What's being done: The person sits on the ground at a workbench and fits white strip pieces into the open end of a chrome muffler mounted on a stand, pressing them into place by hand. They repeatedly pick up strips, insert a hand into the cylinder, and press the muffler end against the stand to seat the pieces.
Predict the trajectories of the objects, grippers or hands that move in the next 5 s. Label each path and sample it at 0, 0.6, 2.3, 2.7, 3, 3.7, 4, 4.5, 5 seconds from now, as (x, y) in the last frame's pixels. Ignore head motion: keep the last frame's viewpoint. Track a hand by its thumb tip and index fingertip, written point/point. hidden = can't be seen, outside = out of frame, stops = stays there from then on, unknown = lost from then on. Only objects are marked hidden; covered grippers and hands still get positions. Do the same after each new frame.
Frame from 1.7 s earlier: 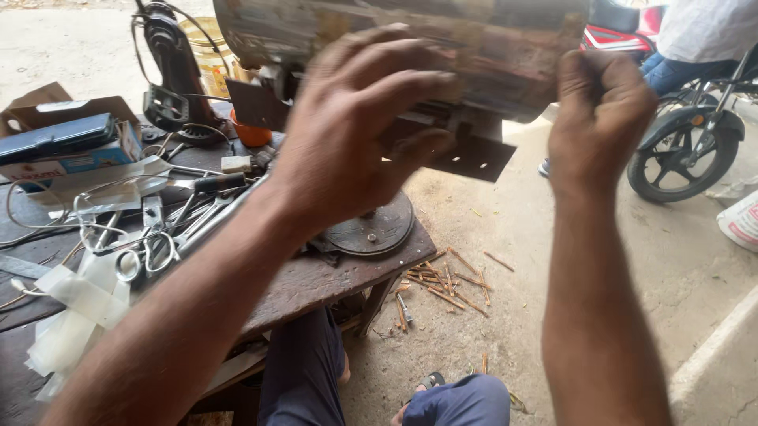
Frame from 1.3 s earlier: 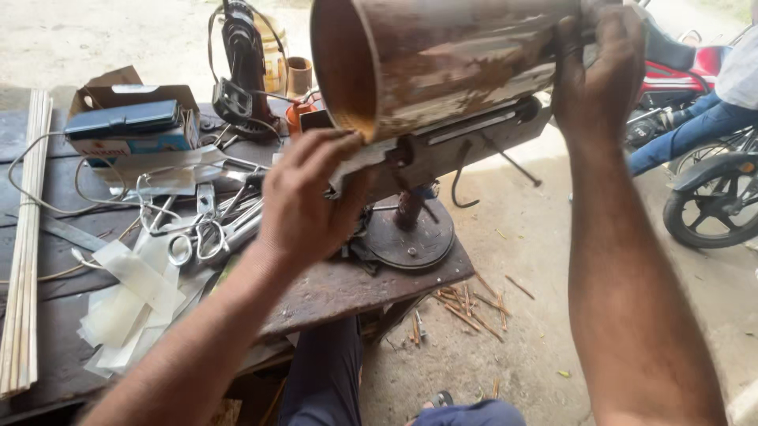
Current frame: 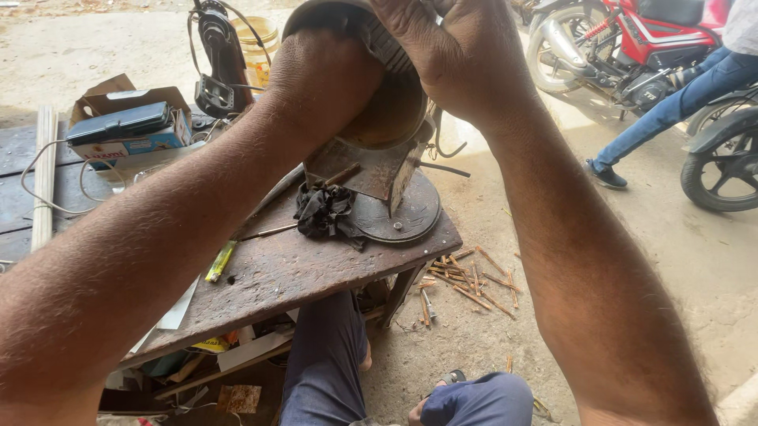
rusty chrome cylinder: (385, 83) (375, 77) (370, 67) (359, 56) stops
translucent white strip: hidden hidden (157, 254) (160, 244) (357, 289) (405, 367) (424, 373) (423, 401) (423, 400)
left hand: (362, 70)/(358, 71) (359, 63)/(360, 61) (173, 242)/(97, 218) (158, 232)/(138, 217) (330, 298)/(331, 286) (407, 326)/(413, 305) (421, 324)/(427, 309) (429, 331)/(432, 314) (426, 338)/(428, 323)
right hand: outside (385, 9)/outside (404, 50)/(421, 20) (414, 258)/(416, 246) (397, 294)/(388, 259) (422, 321)/(421, 310) (442, 326)/(440, 312) (449, 337)/(448, 317) (447, 339)/(446, 322)

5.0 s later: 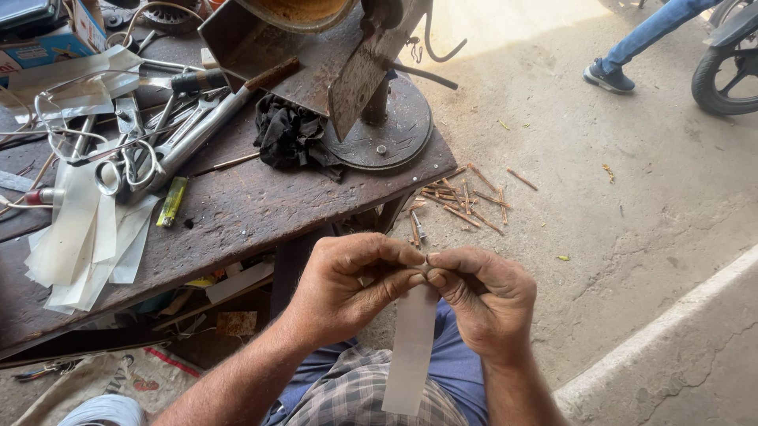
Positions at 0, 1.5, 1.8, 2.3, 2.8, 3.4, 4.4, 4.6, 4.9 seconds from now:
translucent white strip: (412, 343) (390, 287) (388, 309) (400, 277) (396, 221) (423, 260) (408, 307) stops
left hand: (415, 281)/(417, 264) (390, 267)/(386, 268) (393, 285)/(390, 284) (392, 277)/(385, 273) (404, 278)/(398, 266) (414, 258)/(411, 240) (406, 266)/(415, 254) (407, 265)/(415, 252) (406, 266)/(409, 255)
right hand: (438, 279)/(437, 261) (419, 268)/(413, 260) (396, 293)/(399, 283) (406, 281)/(406, 272) (441, 235)/(424, 233) (386, 273)/(393, 262) (422, 264)/(420, 250) stops

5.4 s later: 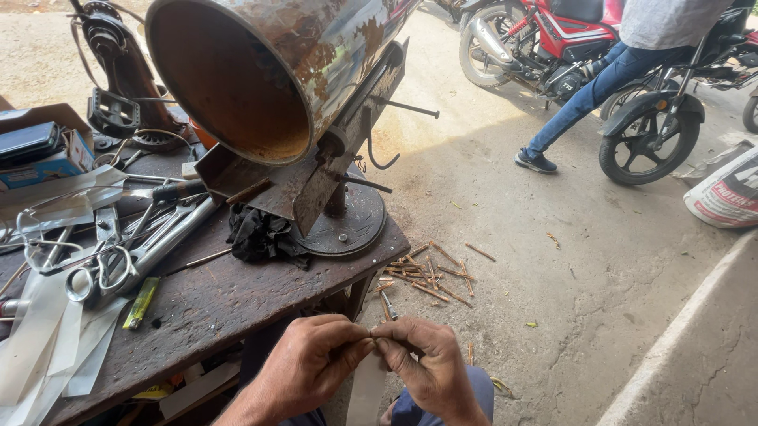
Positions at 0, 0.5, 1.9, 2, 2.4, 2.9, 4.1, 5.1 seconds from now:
rusty chrome cylinder: (272, 69) (272, 69) (272, 69) (272, 69) (272, 69) (272, 69) (299, 73) (393, 104)
rusty metal swivel stand: (311, 189) (311, 189) (311, 189) (311, 189) (311, 189) (311, 189) (311, 189) (361, 189)
translucent white strip: (367, 388) (354, 400) (350, 324) (362, 329) (373, 356) (388, 335) (466, 279) (408, 118)
left hand: (372, 347)/(368, 342) (365, 335)/(355, 340) (353, 326)/(347, 325) (354, 321)/(353, 317) (359, 324)/(353, 319) (361, 298)/(361, 294) (259, 198)/(249, 179) (467, 55)/(461, 51)
right hand: (384, 342)/(377, 336) (388, 332)/(385, 329) (388, 314)/(386, 311) (391, 319)/(387, 306) (372, 338)/(372, 314) (360, 347)/(380, 296) (461, 299)/(477, 269) (404, 125)/(411, 114)

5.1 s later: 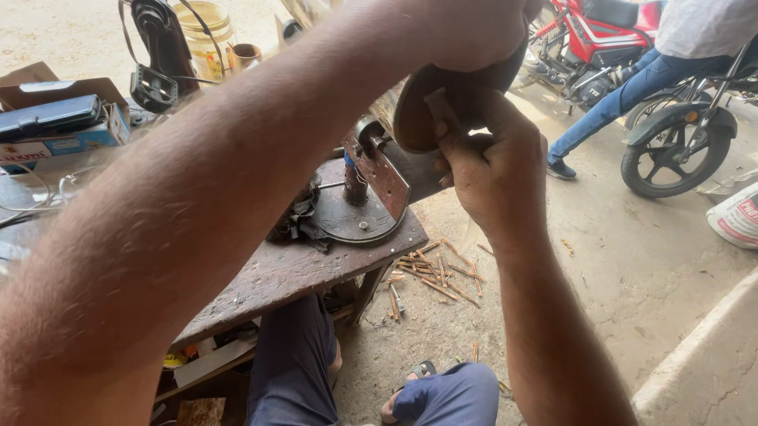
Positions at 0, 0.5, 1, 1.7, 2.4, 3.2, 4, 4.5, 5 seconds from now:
rusty chrome cylinder: (426, 95) (433, 62) (421, 94) (417, 63) (421, 51) (420, 29) (418, 29) (409, 28) (415, 31)
rusty metal swivel stand: (385, 178) (411, 178) (384, 176) stops
translucent white strip: (441, 109) (477, 212) (475, 201) (464, 172) (450, 163) (447, 161) hidden hidden hidden
left hand: (503, 50)/(496, 46) (397, 77)/(424, 34) (476, 30)/(475, 32) outside (437, 13)/outside (467, 40)/(464, 0) (462, 50)/(454, 4) (453, 54)/(458, 6) (465, 50)/(461, 10)
right hand: (436, 115)/(444, 105) (447, 90)/(447, 76) (446, 92)/(444, 76) (431, 81)/(425, 64) (419, 68)/(428, 42) (416, 50)/(425, 30) (415, 87)/(417, 39) (436, 143)/(429, 78) (461, 141)/(445, 100)

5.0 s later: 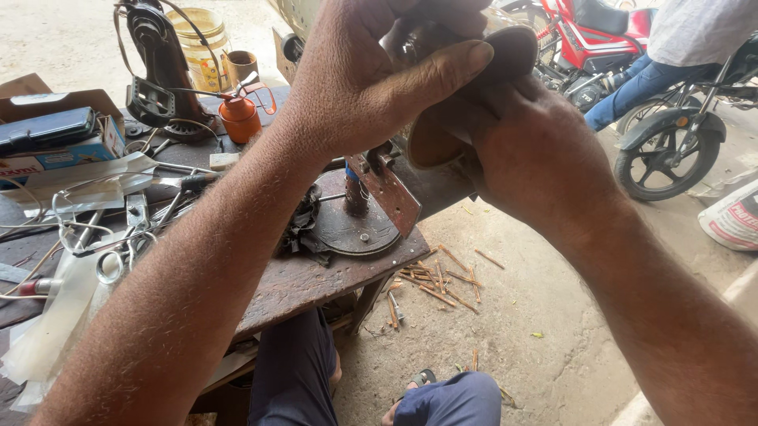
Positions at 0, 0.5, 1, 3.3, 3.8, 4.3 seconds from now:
rusty chrome cylinder: (420, 45) (421, 41) (428, 46) (405, 55) (401, 59) (405, 52)
right hand: (465, 154)/(450, 113) (448, 138)/(445, 110) (422, 110)/(430, 99) (417, 95)/(417, 90) (416, 85)/(416, 90) (409, 77)/(414, 80)

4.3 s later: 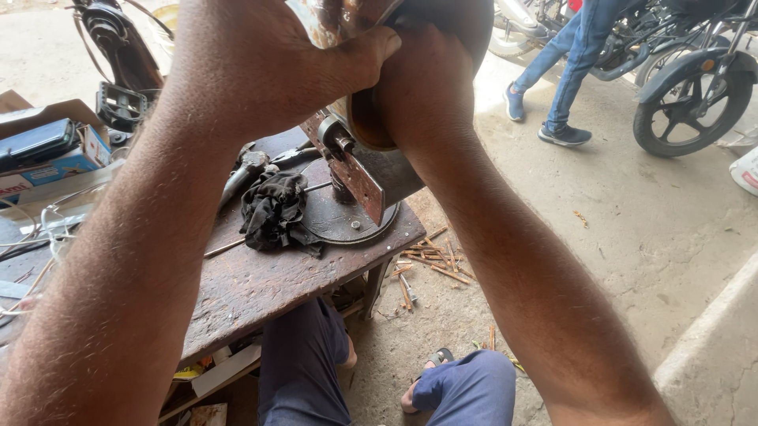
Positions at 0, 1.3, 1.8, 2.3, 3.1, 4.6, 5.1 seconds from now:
rusty chrome cylinder: (373, 24) (381, 21) (381, 22) (399, 42) (399, 42) (399, 42) hidden
translucent white strip: hidden hidden hidden hidden (108, 284) (387, 386) (391, 399)
left hand: (368, 60)/outside (283, 231)/(285, 202) (287, 238)/(298, 210) (193, 258)/(189, 230) (140, 306)/(107, 301) (383, 349)/(390, 339) (397, 353)/(398, 336)
right hand: (384, 51)/(389, 55) (416, 94)/(417, 83) (415, 89)/(414, 85) (514, 129)/(533, 119) (445, 269)/(451, 262) (393, 355)/(386, 339) (416, 354)/(414, 338)

